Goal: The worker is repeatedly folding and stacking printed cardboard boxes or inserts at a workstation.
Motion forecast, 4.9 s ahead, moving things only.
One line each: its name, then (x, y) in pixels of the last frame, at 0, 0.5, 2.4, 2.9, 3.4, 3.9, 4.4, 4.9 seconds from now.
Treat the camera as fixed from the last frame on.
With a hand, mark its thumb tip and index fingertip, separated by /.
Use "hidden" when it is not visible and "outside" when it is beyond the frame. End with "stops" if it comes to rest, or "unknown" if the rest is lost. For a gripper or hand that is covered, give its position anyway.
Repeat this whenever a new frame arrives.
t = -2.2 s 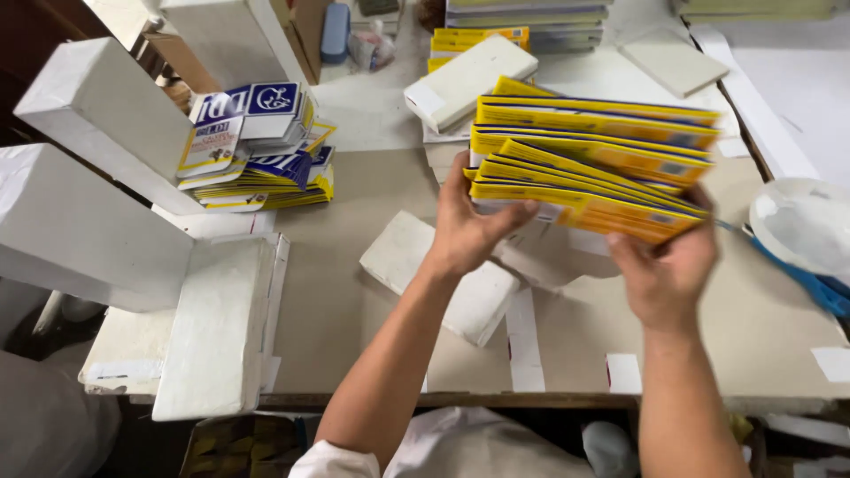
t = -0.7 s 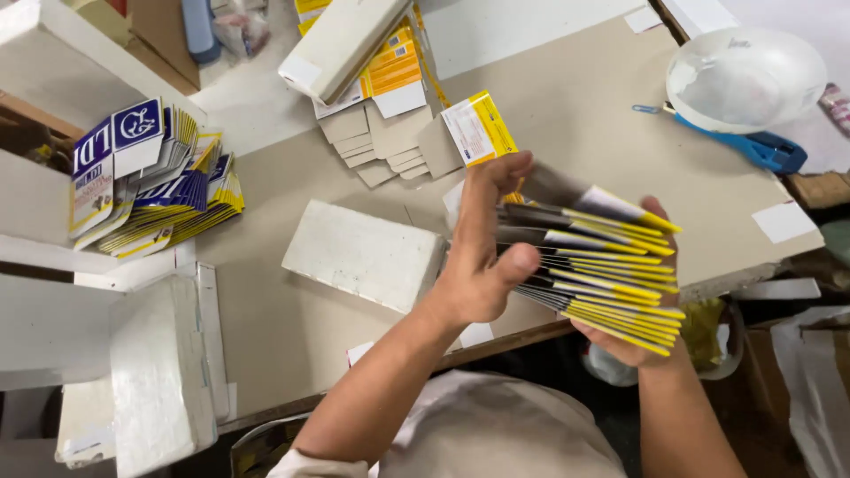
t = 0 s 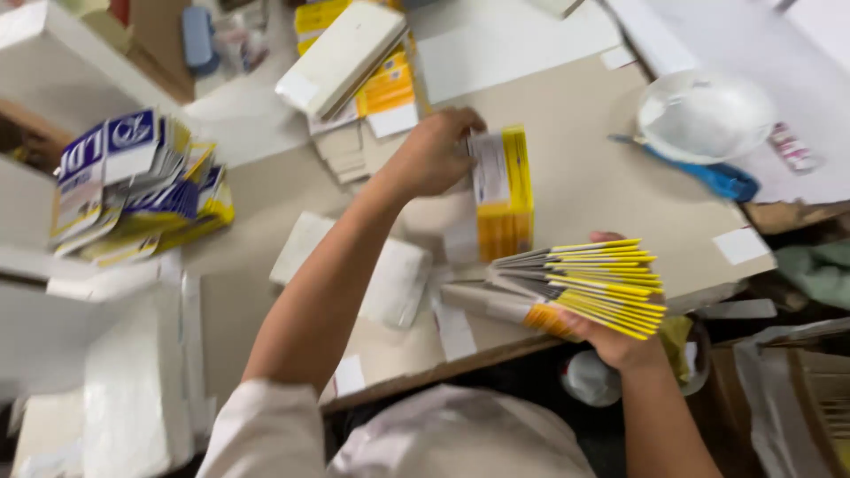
stack of blue and yellow LDI cartons: (578, 288) (593, 245) (559, 220) (534, 237) (525, 243) (533, 273) (543, 270) (605, 242)
left hand: (469, 166)/(475, 133) (537, 209)/(556, 211) unknown
right hand: (559, 310)/(592, 248) (562, 278)/(622, 195) (651, 154)/(616, 169) (648, 152)/(593, 176) (648, 169)/(592, 182) (660, 183)/(612, 188) (553, 248)/(579, 200) (659, 243)/(626, 195)

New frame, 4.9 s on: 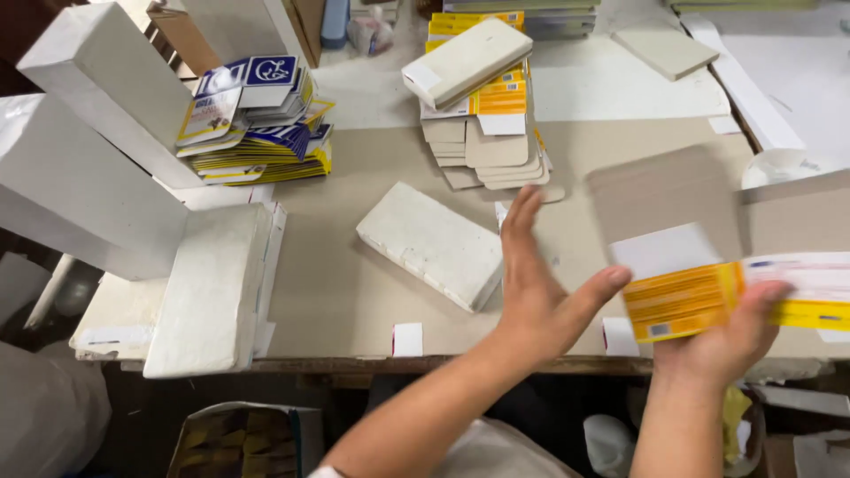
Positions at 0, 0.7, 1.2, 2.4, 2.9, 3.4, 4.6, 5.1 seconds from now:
stack of blue and yellow LDI cartons: (711, 272) (620, 327) (684, 270) (621, 237) (625, 247) (612, 249) (631, 287) (658, 277)
left hand: (648, 268)/(559, 194) (607, 388)/(665, 456) (686, 316)/(644, 222) (568, 243)/(532, 147) (627, 264)/(553, 188) (627, 250)/(546, 179) (643, 282)/(636, 246) (629, 297)/(585, 258)
right hand: (777, 282)/(742, 236) (685, 319)/(618, 305) (722, 367)/(763, 313) (613, 280)/(646, 229) (692, 242)/(689, 178) (696, 230)/(682, 186) (656, 276)/(660, 250) (714, 297)/(693, 279)

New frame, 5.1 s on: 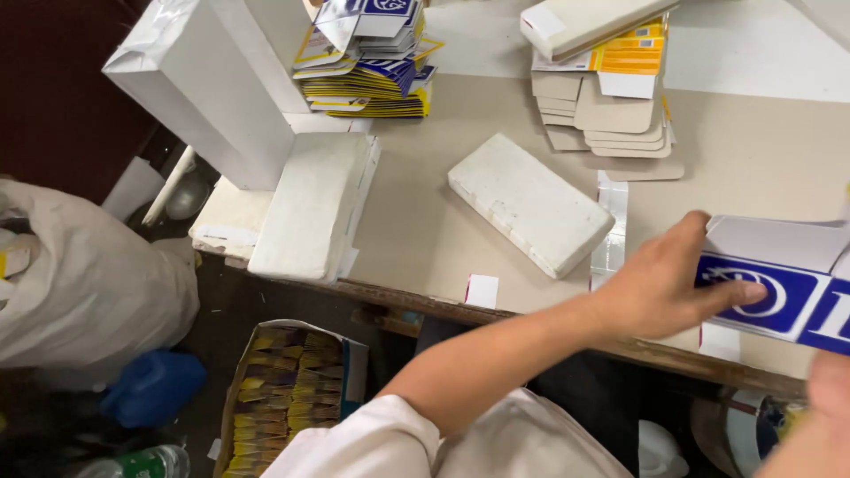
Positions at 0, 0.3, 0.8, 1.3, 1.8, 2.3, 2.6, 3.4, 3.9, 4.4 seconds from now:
stack of blue and yellow LDI cartons: (784, 285) (773, 303) (789, 252) (777, 237) (721, 238) (721, 237) (722, 245) (747, 228) (731, 208) (443, 8)
thin bunch of yellow and orange flat cartons: hidden hidden hidden hidden hidden hidden hidden hidden (586, 194) (361, 304)
left hand: (751, 297)/(700, 247) (697, 292)/(700, 218) (744, 232)/(684, 211) (769, 209)/(718, 186) (756, 233)/(697, 199) (748, 243)/(687, 204) (742, 243)/(688, 208) (740, 216)/(698, 195) (548, 183)/(551, 136) (299, 325)/(296, 287)
right hand: (848, 322)/(822, 297) (797, 343)/(799, 330) outside/(836, 254) (839, 208)/(845, 239) (725, 283)/(780, 216) (732, 277)/(773, 226) (738, 280)/(777, 233) (724, 265)/(810, 234) (749, 207)/(759, 195) outside

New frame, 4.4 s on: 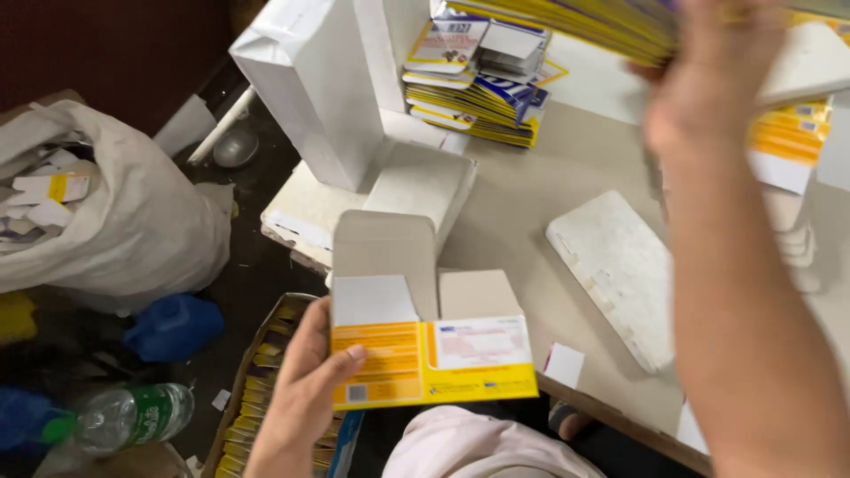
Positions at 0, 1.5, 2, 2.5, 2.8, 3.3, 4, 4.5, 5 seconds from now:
stack of blue and yellow LDI cartons: (598, 27) (493, 35) stops
flat white block with paper label: (807, 60) (792, 59) (610, 104) (581, 136) stops
stack of yellow and orange flat cartons: (784, 173) (784, 173) (784, 173) (784, 173) (818, 201) (780, 202) (831, 219) outside outside
thin bunch of yellow and orange flat cartons: (428, 339) (780, 168) (738, 178) (774, 237) (778, 246) hidden hidden hidden hidden
left hand: (362, 351)/(359, 301) (750, 101)/(745, 18) (649, 102)/(588, 82) (734, 193)/(707, 122) (737, 193)/(657, 129) (709, 182)/(644, 149) (721, 190)/(658, 157) (729, 181)/(688, 147) (742, 206)/(716, 143)
right hand: outside (786, 140)/(794, 99) (725, 163)/(739, 90) (758, 228)/(807, 167) (815, 267)/outside (780, 203)/outside (816, 221)/(824, 208) (840, 230)/outside outside

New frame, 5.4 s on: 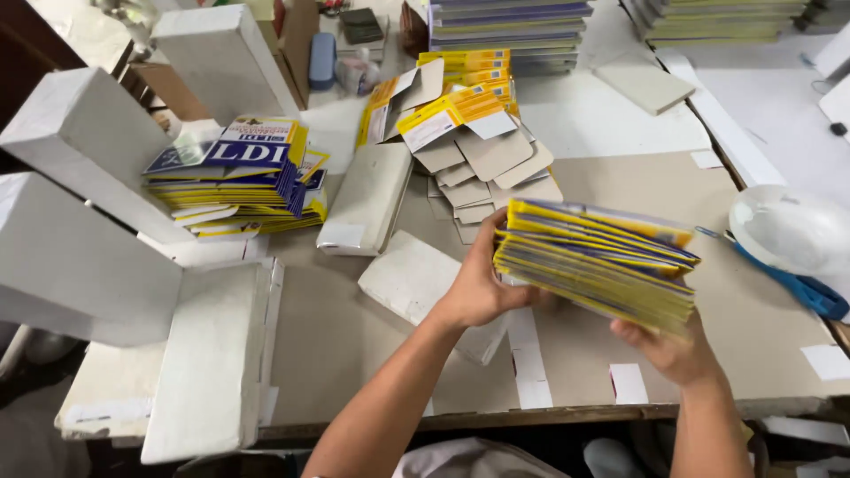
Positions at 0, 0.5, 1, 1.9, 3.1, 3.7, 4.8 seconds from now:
stack of yellow and orange flat cartons: (595, 263) (567, 260) (577, 216) (718, 160) outside (821, 114) (734, 126)
loose bunch of yellow flat cartons: (432, 113) (432, 113) (449, 102) (446, 69) (519, 107) (509, 8) (515, 127)
left hand: (544, 290)/(511, 201) (568, 298)/(557, 251) (392, 78)/(367, 89) (441, 29)/(427, 11) (506, 111)/(493, 70) outside (504, 133)/(516, 89)
right hand: (618, 317)/(635, 263) (611, 297)/(656, 193) (624, 300)/(610, 248) (691, 214)/(694, 181) (671, 192)/(692, 154) (652, 196)/(678, 149) (645, 187)/(673, 160)

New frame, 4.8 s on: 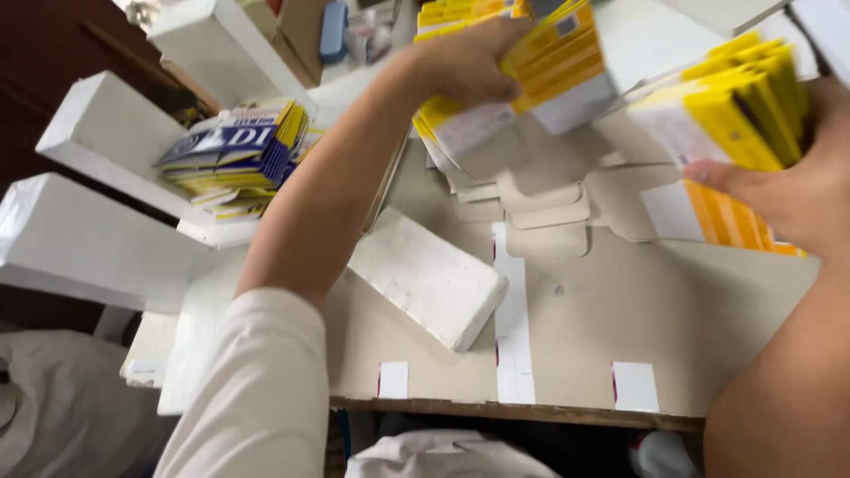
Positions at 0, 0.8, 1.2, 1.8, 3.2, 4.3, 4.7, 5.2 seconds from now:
stack of yellow and orange flat cartons: (724, 146) (687, 172) (574, 294) (628, 421) (717, 368) (693, 326) (673, 379) (633, 384)
loose bunch of yellow flat cartons: (518, 100) (506, 164) (553, 189) (536, 217) hidden hidden hidden hidden
left hand: (513, 103)/(530, 44) (519, 181)/(504, 138) (573, 214)/(564, 177) (596, 221)/(585, 205) (654, 394)/(636, 261) (734, 368)/(683, 253) (752, 368)/(735, 315) outside/(780, 327)
right hand: (688, 168)/(737, 125) (684, 227)/(730, 151) (599, 314)/(582, 255) (667, 451)/(653, 381) (663, 387)/(704, 329) (791, 251)/(748, 220) (799, 343)/(772, 291) (672, 340)/(727, 298)

